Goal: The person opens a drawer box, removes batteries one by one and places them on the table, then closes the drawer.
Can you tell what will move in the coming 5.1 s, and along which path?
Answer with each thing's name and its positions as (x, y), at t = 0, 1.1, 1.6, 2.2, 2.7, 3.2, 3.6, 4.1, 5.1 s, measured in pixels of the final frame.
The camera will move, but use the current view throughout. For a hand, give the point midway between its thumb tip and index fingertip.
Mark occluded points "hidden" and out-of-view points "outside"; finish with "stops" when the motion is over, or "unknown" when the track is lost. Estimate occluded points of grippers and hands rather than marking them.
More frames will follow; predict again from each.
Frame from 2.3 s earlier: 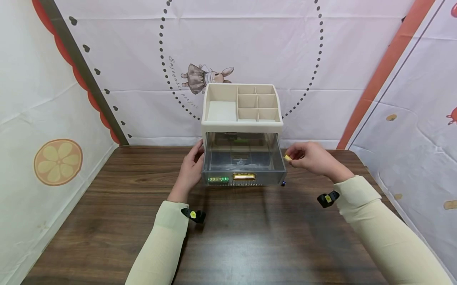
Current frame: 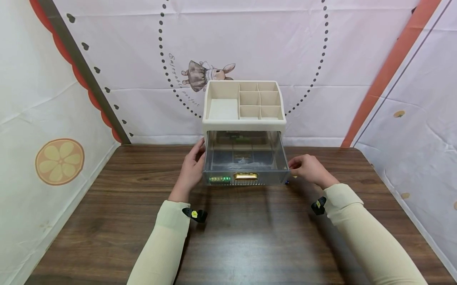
right hand: (287, 170) (286, 176) (286, 176) (286, 176) (287, 172) (288, 168) (288, 163) (288, 158) (286, 154)

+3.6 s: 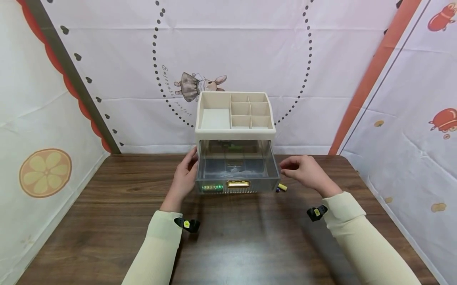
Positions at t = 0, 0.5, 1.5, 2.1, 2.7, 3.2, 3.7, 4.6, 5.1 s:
right hand: (278, 170) (278, 165) (276, 161) (273, 161) (264, 160) (253, 161) (242, 163) (223, 166) (218, 170)

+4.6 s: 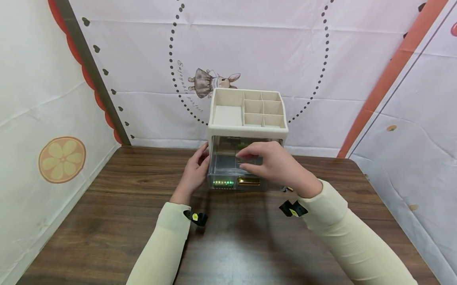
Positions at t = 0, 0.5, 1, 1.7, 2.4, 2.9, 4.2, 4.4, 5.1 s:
green and gold battery: (224, 182) (224, 182) (224, 182) (224, 182) (224, 182) (222, 182) (230, 167) (232, 163) (245, 156)
right hand: (236, 162) (231, 167) (228, 167) (221, 168) (218, 172) (219, 174) (225, 166) (228, 163) (241, 156)

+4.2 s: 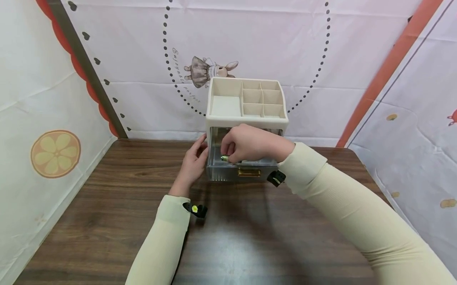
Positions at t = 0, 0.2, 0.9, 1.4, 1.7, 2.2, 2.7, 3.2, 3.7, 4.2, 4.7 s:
green and gold battery: (228, 159) (231, 156) (244, 148) (260, 143) (270, 143) (285, 144) (299, 144) (301, 146) (303, 150) (300, 153) (297, 157)
right hand: (223, 158) (227, 155) (240, 148) (254, 143) (264, 142) (280, 142) (294, 141) (297, 143) (298, 147) (296, 152) (294, 157)

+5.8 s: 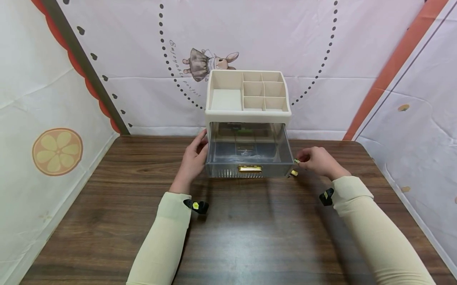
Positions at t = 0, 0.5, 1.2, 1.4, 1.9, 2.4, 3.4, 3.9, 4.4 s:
green and gold battery: (299, 163) (299, 167) (298, 170) stops
right hand: (296, 163) (295, 166) (295, 169) (294, 169) (297, 167) (285, 175) (282, 174) stops

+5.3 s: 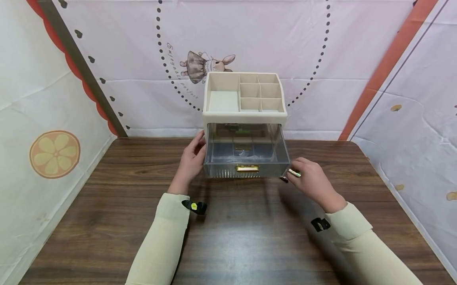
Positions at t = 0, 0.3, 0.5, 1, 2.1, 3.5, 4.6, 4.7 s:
clear plastic drawer with gold handle: (247, 160) (247, 160) (247, 160) (247, 160) (246, 160) (245, 147) (244, 132) (244, 132)
right hand: (284, 173) (288, 169) (290, 167) (295, 163) (251, 178) (237, 156) (236, 131) (236, 131)

